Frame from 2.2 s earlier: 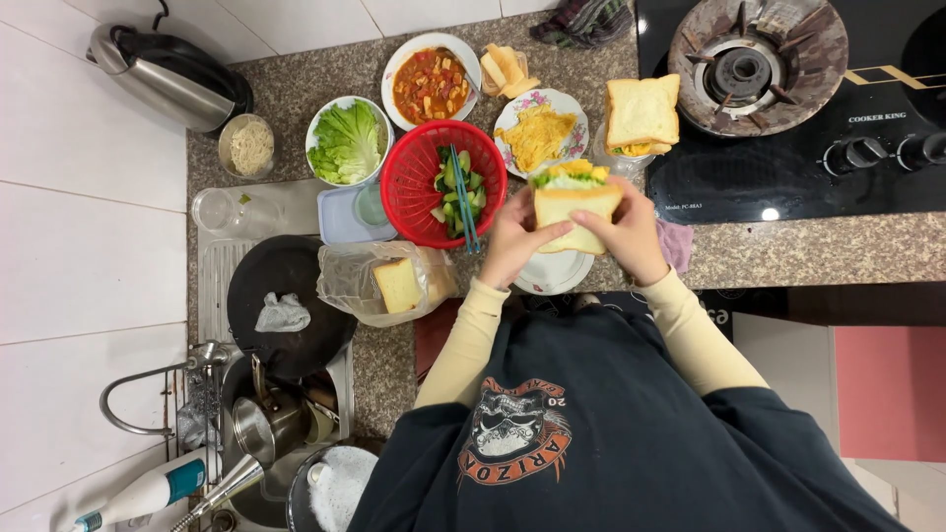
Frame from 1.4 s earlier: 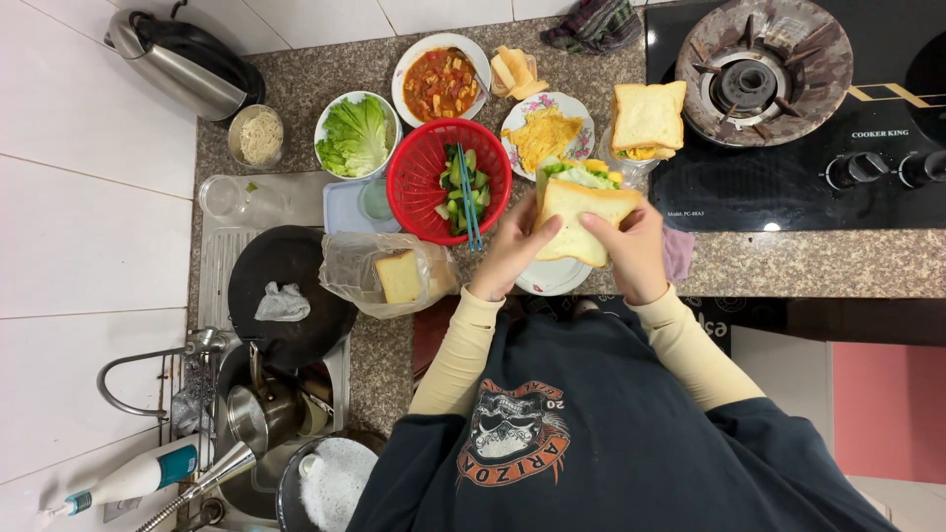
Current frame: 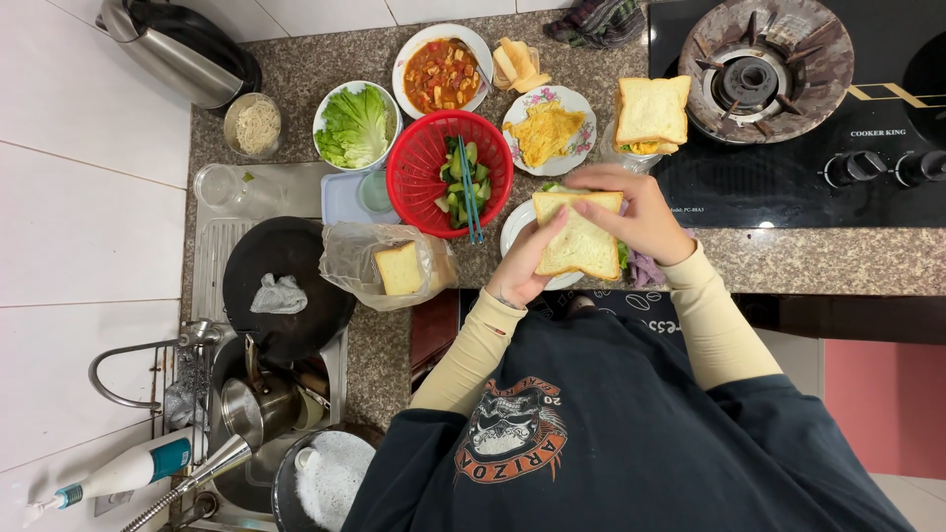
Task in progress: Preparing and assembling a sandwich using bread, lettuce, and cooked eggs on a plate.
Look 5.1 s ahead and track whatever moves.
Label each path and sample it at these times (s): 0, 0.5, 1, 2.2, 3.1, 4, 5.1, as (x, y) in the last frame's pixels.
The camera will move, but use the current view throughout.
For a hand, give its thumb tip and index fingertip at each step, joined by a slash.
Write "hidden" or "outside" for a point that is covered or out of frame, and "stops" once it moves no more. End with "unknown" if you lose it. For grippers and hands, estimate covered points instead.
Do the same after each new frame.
top slice of white bread: (578, 235) (574, 231) (570, 227) (561, 220) (552, 245) (527, 222) (594, 205)
green lettuce leaf: (562, 189) (563, 184) (557, 178) hidden hidden (544, 240) (549, 241)
bread slice topped with egg: (581, 239) (577, 236) (570, 231) (561, 225) (552, 251) (542, 244) (542, 244)
left hand: (559, 214)/(578, 206) (553, 210)/(571, 199) (507, 189)/(564, 187) (550, 213)/(563, 194) (547, 241)/(538, 232) (526, 244)/(525, 234) (552, 267)/(539, 223)
right hand: (579, 208)/(570, 190) (577, 202)/(582, 173) (564, 268)/(547, 199) (560, 250)/(546, 182) (563, 238)/(567, 229) (581, 232)/(578, 231) (600, 213)/(602, 195)

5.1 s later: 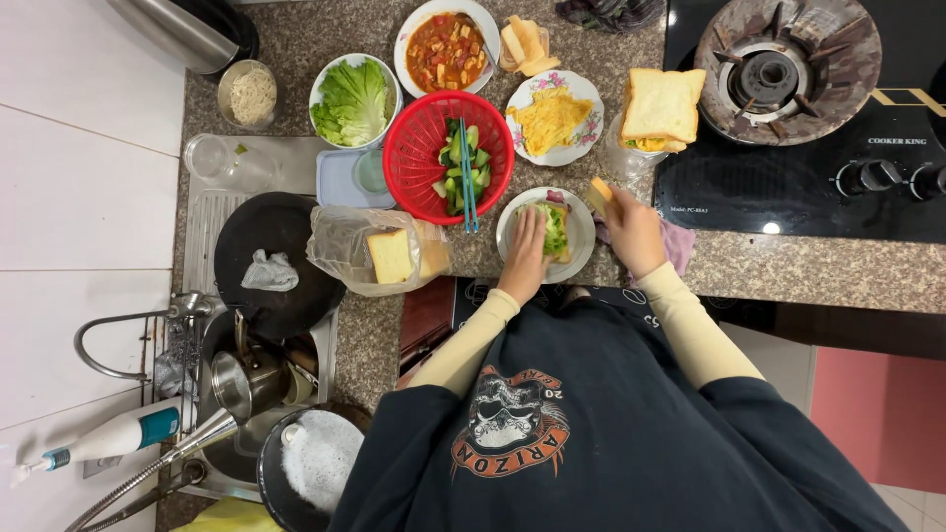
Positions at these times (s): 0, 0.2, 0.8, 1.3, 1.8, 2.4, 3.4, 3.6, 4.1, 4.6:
top slice of white bread: (600, 197) (578, 192) (554, 116) (556, 118) hidden hidden hidden hidden hidden hidden
green lettuce leaf: (551, 231) (518, 234) (426, 245) stops
left hand: (553, 257)/(542, 212) (520, 248)/(510, 236) (486, 267)/(470, 258) (488, 277)/(474, 265) outside outside outside outside outside outside
right hand: (606, 205)/(609, 187) (585, 203)/(585, 183) (559, 106)/(560, 93) (570, 105)/(577, 97) (258, 110)/(252, 105) outside outside outside outside outside

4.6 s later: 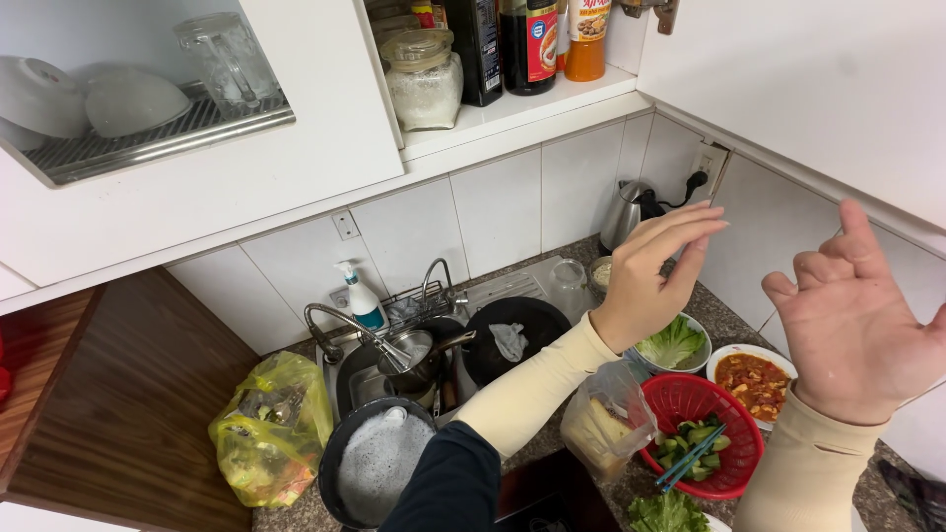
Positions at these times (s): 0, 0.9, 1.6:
left hand: (703, 239)/(716, 227) (513, 96)/(503, 46) (515, 106)/(514, 51)
right hand: outside/(851, 242) (529, 61)/(547, 16) (517, 70)/(554, 7)

